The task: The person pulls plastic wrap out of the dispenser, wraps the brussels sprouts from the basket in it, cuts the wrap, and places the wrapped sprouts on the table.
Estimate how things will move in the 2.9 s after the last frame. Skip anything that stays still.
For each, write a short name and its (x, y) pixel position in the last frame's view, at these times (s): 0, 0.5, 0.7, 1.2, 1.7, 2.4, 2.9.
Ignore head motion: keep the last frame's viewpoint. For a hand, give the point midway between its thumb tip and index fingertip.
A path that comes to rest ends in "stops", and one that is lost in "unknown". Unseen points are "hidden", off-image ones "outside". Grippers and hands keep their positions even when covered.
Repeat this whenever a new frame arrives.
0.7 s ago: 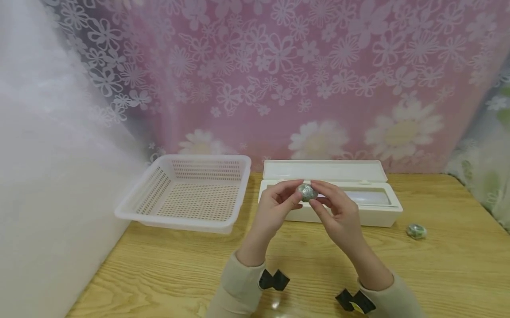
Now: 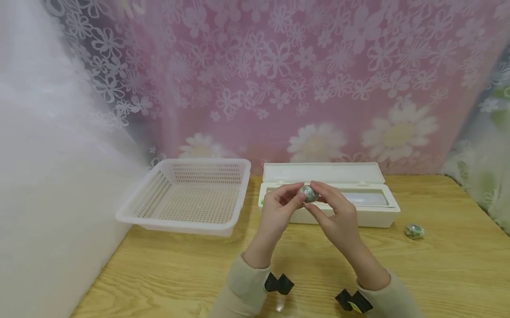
plastic-wrapped brussels sprout: (308, 193) (314, 202) (322, 206) (352, 211) (392, 222) (419, 245) (420, 251)
left hand: (311, 190) (314, 199) (308, 203) (294, 213) (286, 217) stops
right hand: (314, 195) (319, 203) (327, 206) (357, 213) (393, 224) (420, 247) (422, 251)

